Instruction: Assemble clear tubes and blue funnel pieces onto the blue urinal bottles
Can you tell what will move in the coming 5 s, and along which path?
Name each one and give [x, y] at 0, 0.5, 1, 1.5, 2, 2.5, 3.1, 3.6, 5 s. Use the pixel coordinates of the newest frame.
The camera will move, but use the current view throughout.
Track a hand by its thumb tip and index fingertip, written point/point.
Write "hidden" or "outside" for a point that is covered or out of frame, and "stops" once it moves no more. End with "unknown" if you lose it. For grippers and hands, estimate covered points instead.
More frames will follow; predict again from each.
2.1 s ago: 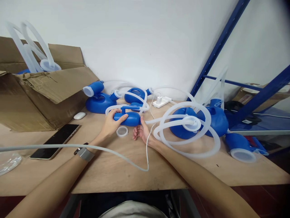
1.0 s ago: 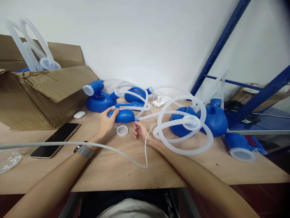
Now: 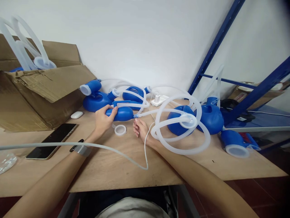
blue funnel piece with handle: [121, 113] [124, 113] [122, 114] [127, 117] [125, 117] [127, 117] [122, 121] stops
left hand: [117, 107]/[115, 112] [120, 110]/[116, 114] [118, 111]/[115, 112] [131, 123]/[121, 117] [129, 115]/[123, 120] [125, 125]/[119, 116] [123, 117]/[121, 125] [122, 125]/[111, 122] [121, 120]/[118, 123]
right hand: [133, 117]/[136, 124] [135, 115]/[137, 123] [147, 108]/[144, 115] [153, 104]/[149, 112] [152, 101]/[148, 110] [151, 104]/[149, 112] [146, 105]/[146, 113] [147, 105]/[145, 113] [149, 105]/[148, 111]

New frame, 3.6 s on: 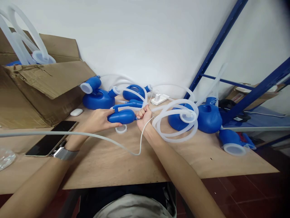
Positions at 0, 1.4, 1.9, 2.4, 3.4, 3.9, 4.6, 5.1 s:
left hand: [123, 123]/[112, 120] [122, 118]/[119, 121] [120, 123]/[113, 118] [119, 121]/[117, 113] [119, 120]/[117, 108] [119, 115]/[116, 106] [127, 129]/[124, 110] [120, 121]/[124, 114]
right hand: [148, 103]/[146, 111] [150, 103]/[149, 109] [151, 105]/[149, 110] [149, 107]/[149, 111] [145, 105]/[143, 112] [139, 106]/[136, 111] [128, 121]/[130, 125] [196, 134]/[196, 122]

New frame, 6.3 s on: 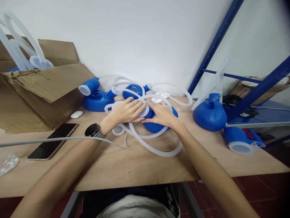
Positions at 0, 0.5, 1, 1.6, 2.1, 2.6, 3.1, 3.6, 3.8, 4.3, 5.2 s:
coiled clear tube with cap: [153, 128] [151, 128] [152, 133] [151, 133] [151, 128] [148, 127] [149, 132] [149, 135] [149, 136] stops
blue urinal bottle: [159, 120] [158, 122] [159, 125] [159, 125] [159, 125] [159, 126] [161, 125] [160, 126] [160, 126] stops
left hand: [145, 118]/[147, 105] [140, 112]/[141, 102] [138, 106]/[138, 102] [137, 97]/[138, 99] [140, 95]/[138, 92] [143, 95]/[144, 92] [150, 109]/[147, 93] [149, 119]/[139, 117] [148, 123]/[138, 120] [146, 124]/[136, 121] [146, 125]/[136, 122]
right hand: [142, 121]/[145, 108] [141, 123]/[144, 110] [150, 114]/[144, 114] [150, 114]/[145, 110] [149, 112]/[145, 112] [151, 109]/[149, 111] [154, 108]/[152, 94] unknown

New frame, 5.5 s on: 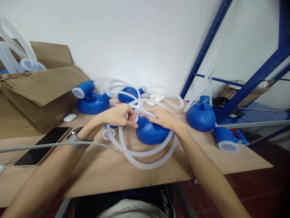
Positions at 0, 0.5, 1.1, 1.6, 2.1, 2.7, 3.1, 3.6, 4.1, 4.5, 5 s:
left hand: [140, 127]/[130, 124] [144, 124]/[131, 124] [143, 126]/[133, 126] [136, 125]/[132, 125] [131, 122]/[132, 124] [132, 123]/[133, 124] [133, 125]/[133, 125] stops

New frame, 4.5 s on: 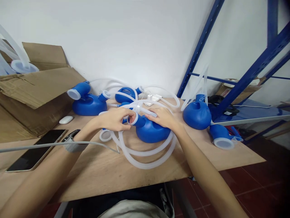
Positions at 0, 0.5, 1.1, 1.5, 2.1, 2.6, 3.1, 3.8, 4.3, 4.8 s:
white plastic ring: [134, 119] [134, 119] [135, 119] [134, 120] [134, 120] [134, 119] [134, 120] [134, 119] [138, 119] [143, 121]
left hand: [129, 125]/[129, 125] [130, 126]/[130, 124] [130, 126]/[129, 126] [130, 127]/[129, 125] [130, 127]/[129, 126] [131, 126]/[129, 126] [131, 127]/[128, 127] [130, 127]/[129, 124] [132, 126]/[133, 125] [135, 123]/[138, 128]
right hand: [144, 115]/[144, 111] [143, 117]/[144, 114] [143, 117]/[146, 115] [143, 116]/[145, 113] [143, 117]/[145, 114] [143, 117]/[145, 115] [143, 117]/[144, 114] [144, 116]/[145, 112] [146, 116]/[148, 114] [149, 116]/[150, 116]

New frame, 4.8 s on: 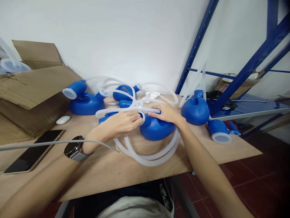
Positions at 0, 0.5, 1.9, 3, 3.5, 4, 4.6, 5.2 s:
white plastic ring: [141, 118] [140, 119] [132, 114] [98, 123] hidden hidden [121, 118] [133, 111]
left hand: [133, 121]/[136, 126] [139, 124]/[142, 117] [138, 108]/[134, 113] [99, 126]/[103, 122] unknown

